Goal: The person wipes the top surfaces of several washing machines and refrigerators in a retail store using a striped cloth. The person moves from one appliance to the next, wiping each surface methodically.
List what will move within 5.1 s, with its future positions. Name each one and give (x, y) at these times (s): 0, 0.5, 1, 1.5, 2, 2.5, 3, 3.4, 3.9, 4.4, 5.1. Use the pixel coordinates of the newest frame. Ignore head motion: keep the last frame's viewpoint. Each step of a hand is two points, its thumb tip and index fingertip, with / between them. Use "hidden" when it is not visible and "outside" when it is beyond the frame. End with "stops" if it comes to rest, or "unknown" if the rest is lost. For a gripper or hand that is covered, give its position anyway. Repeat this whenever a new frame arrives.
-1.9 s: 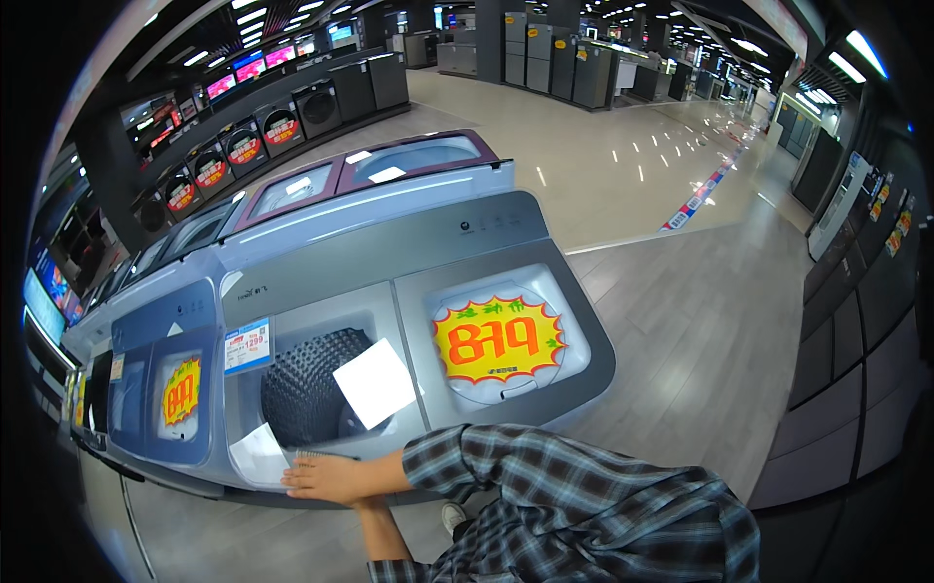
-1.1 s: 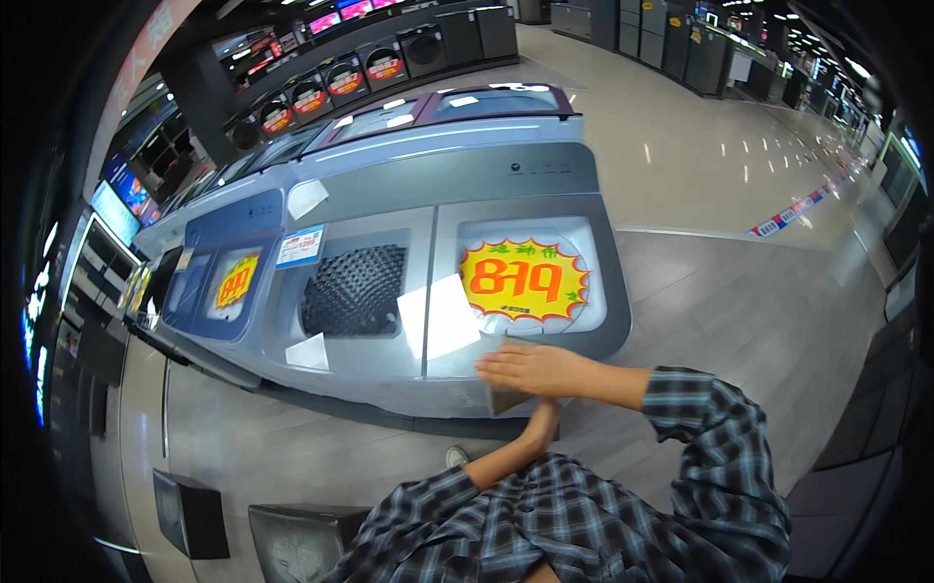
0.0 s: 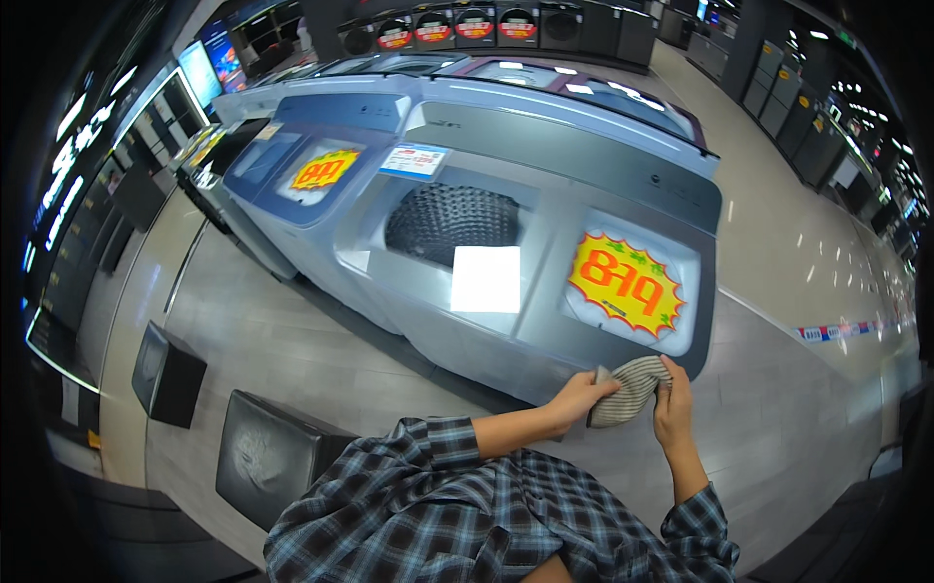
striped beige cloth: (629, 389) (529, 270) (529, 270) (529, 270) (529, 270) (529, 270) (529, 270) (536, 270) (453, 257) (381, 249) (357, 236)
left hand: (614, 378)/(617, 379) (443, 312)/(438, 304) (319, 478)/(336, 476) (312, 471)/(324, 465) (316, 428)/(319, 426) (299, 345)/(302, 351) (322, 306)/(326, 314) (456, 279)/(466, 254) (438, 267)/(440, 234) (364, 261)/(364, 235) (335, 241)/(343, 217)
right hand: (660, 382)/(660, 357) (546, 353)/(547, 344) (498, 457)/(499, 459) (491, 442)/(488, 442) (485, 422)/(487, 422) (469, 420)/(470, 420) (429, 375)/(435, 369) (528, 294)/(543, 261) (434, 287)/(448, 252) unknown

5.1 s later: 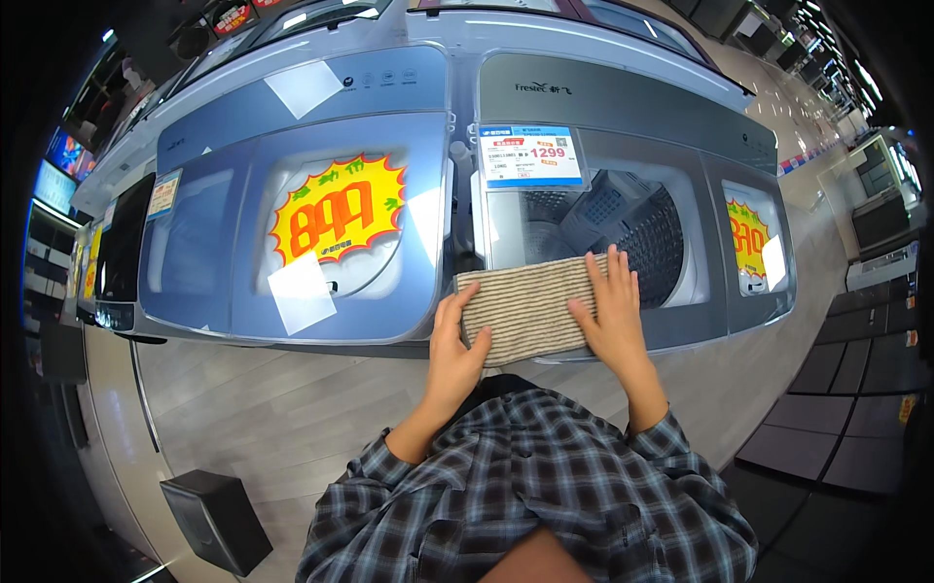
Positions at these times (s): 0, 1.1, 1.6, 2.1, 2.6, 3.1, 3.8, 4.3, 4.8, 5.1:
striped beige cloth: (531, 309) (371, 315) (371, 195) (384, 134) (387, 84) (362, 68) (302, 99) (298, 142) (286, 200) (282, 241)
left hand: (484, 329)/(471, 285) (375, 320)/(332, 291) unknown
right hand: (574, 298)/(596, 255) (388, 338)/(402, 280) (385, 204)/(408, 158) (395, 129)/(417, 92) (397, 83)/(416, 46) (370, 60)/(393, 26) (303, 109)/(311, 73) (297, 153)/(313, 119) (290, 213)/(302, 174) (287, 259)/(294, 219)

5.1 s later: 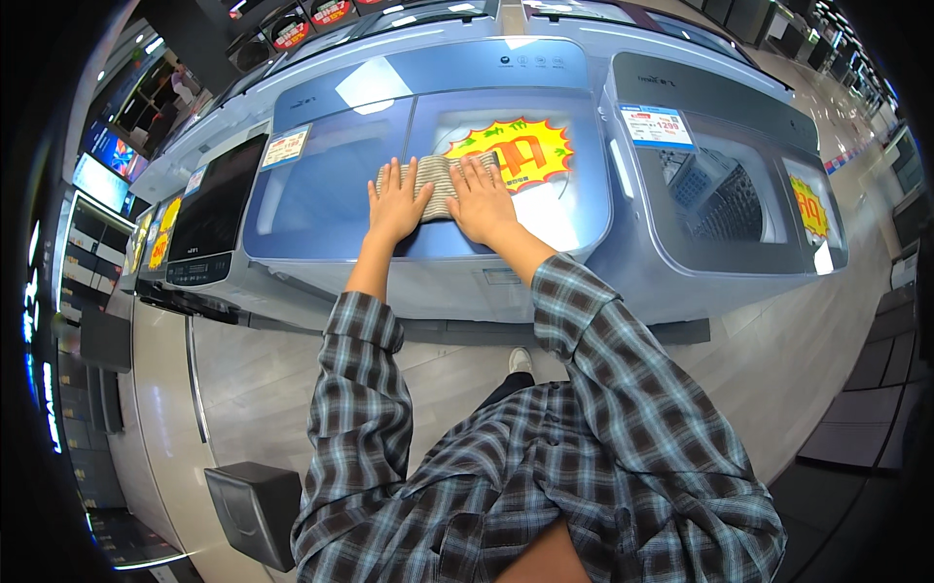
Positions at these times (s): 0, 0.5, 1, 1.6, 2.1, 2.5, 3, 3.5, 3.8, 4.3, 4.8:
striped beige cloth: (436, 188) (449, 231) (535, 221) (566, 200) (525, 248) (416, 257) (335, 259) (347, 256) (347, 245) (365, 207) (379, 141)
left hand: (430, 186)/(410, 160) (440, 232)/(422, 202) (534, 223)/(510, 188) (577, 212)/(574, 176) (539, 274)/(549, 235) (409, 274)/(416, 235) (326, 267)/(316, 232) (354, 241)/(328, 213) (362, 217)/(335, 190) (366, 190)/(343, 164) unknown
right hand: (447, 199)/(454, 166) (460, 250)/(463, 218) (553, 232)/(564, 204) (584, 222)/(611, 208) (495, 268)/(555, 266) (399, 284)/(452, 271) (336, 315)/(365, 271) (340, 310)/(372, 271) (331, 305)/(355, 262) (368, 227)/(388, 191) (390, 150)/(401, 120)

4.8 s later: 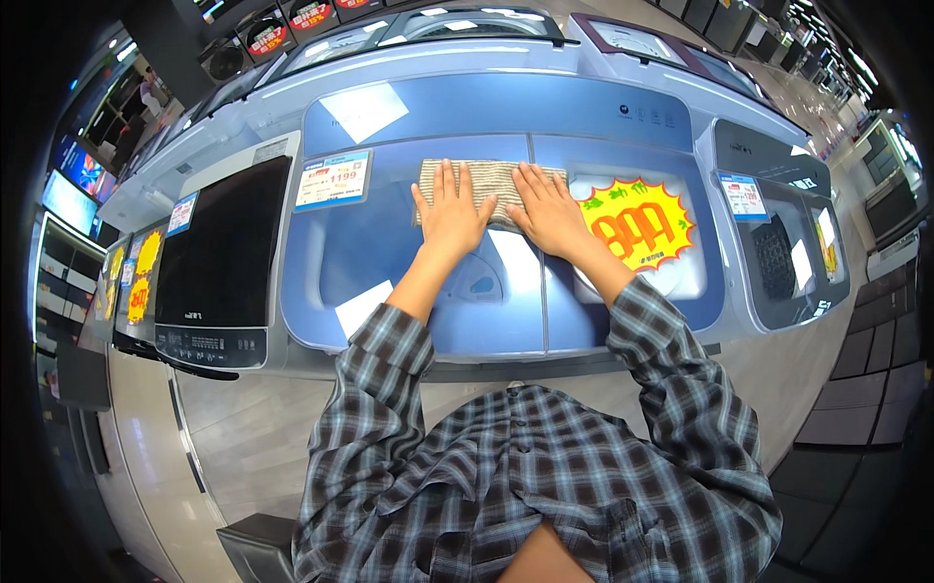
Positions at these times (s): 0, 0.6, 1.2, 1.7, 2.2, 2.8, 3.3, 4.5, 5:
striped beige cloth: (492, 192) (487, 118) (482, 92) (420, 93) (360, 102) (351, 140) (350, 171) (337, 326) (427, 331)
right hand: (510, 207)/(519, 170) (499, 130)/(507, 97) (493, 104)/(502, 72) (431, 102)/(439, 71) (367, 112)/(361, 86) (355, 146)/(350, 124) (357, 177)/(356, 150) (356, 351)/(332, 321) (448, 354)/(430, 324)

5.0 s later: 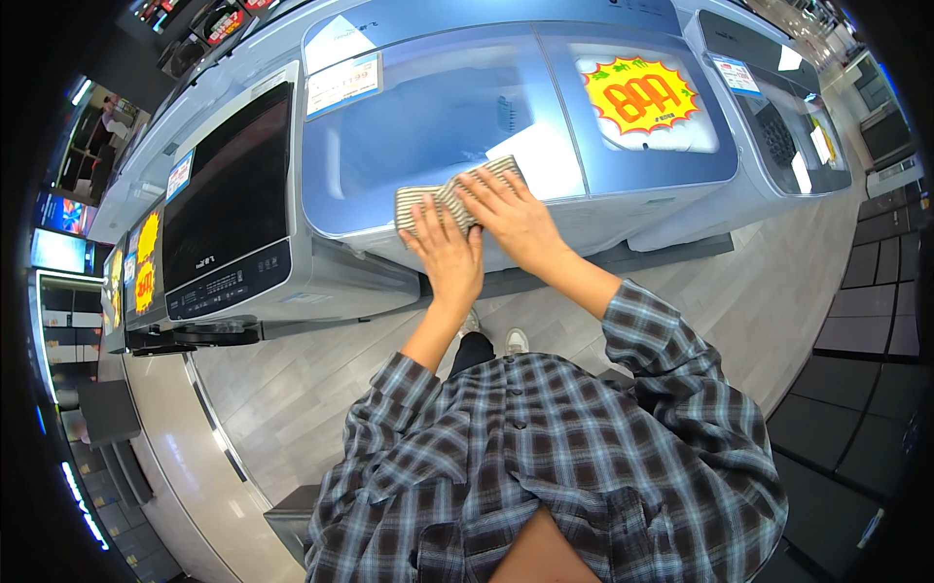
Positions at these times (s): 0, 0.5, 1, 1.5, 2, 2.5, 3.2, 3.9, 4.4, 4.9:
striped beige cloth: (460, 201) (584, 183) (567, 172) (443, 170) (309, 224) (280, 266) (279, 210) (282, 128) (281, 103) (288, 98)
left hand: (477, 228)/(443, 201) (593, 223)/(579, 181) (576, 197)/(547, 155) (443, 189)/(413, 158) (312, 236)/(292, 212) (283, 274)/(259, 256) (282, 215)/(266, 190) (280, 128)/(266, 113) (278, 102)/(269, 92) (281, 95)/(276, 88)
right hand: (485, 219)/(464, 188) (607, 203)/(599, 171) (579, 184)/(582, 151) (447, 181)/(449, 143) (321, 225)/(313, 207) (290, 277)/(284, 243) (289, 216)/(286, 183) (284, 135)/(291, 106) (281, 105)/(290, 82) (286, 98)/(296, 78)

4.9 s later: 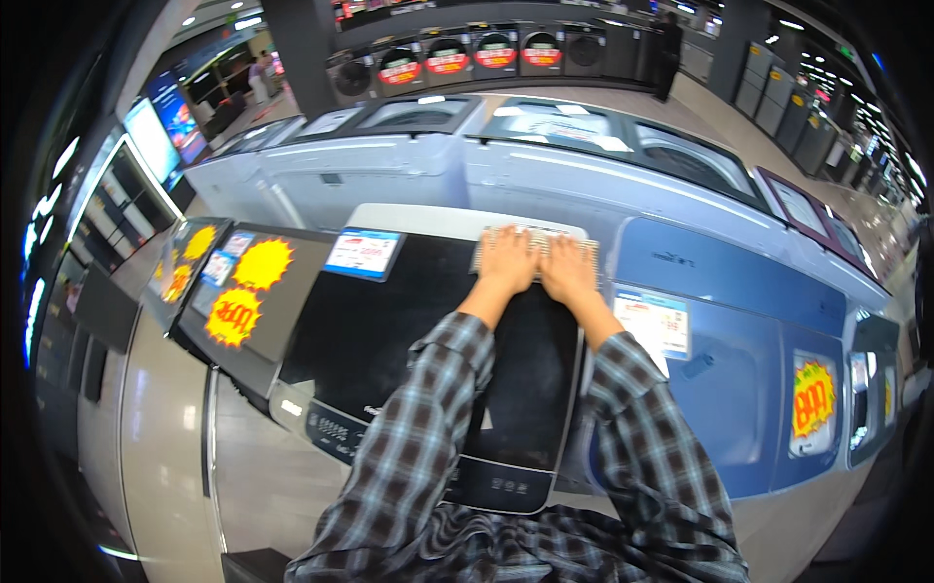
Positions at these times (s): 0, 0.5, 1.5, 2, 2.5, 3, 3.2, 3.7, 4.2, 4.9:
striped beige cloth: (537, 255) (517, 259) (471, 291) (445, 410) (424, 476) (360, 461) (345, 451) (331, 439) (332, 435) (342, 352)
left hand: (535, 249)/(523, 229) (513, 247)/(500, 227) (463, 293)/(454, 260) (431, 436)/(439, 395) (410, 499)/(415, 466) (349, 462)/(341, 431) (334, 448)/(324, 416) (336, 442)/(320, 406) (303, 399)/(291, 376) (299, 329)/(306, 317)
right hand: (540, 258)/(552, 236) (519, 252)/(536, 234) (466, 299)/(488, 265) (457, 446)/(466, 405) (436, 524)/(437, 483) (369, 515)/(372, 476) (347, 505)/(351, 468) (348, 484)/(342, 446) (372, 442)/(369, 412) (382, 365)/(396, 341)

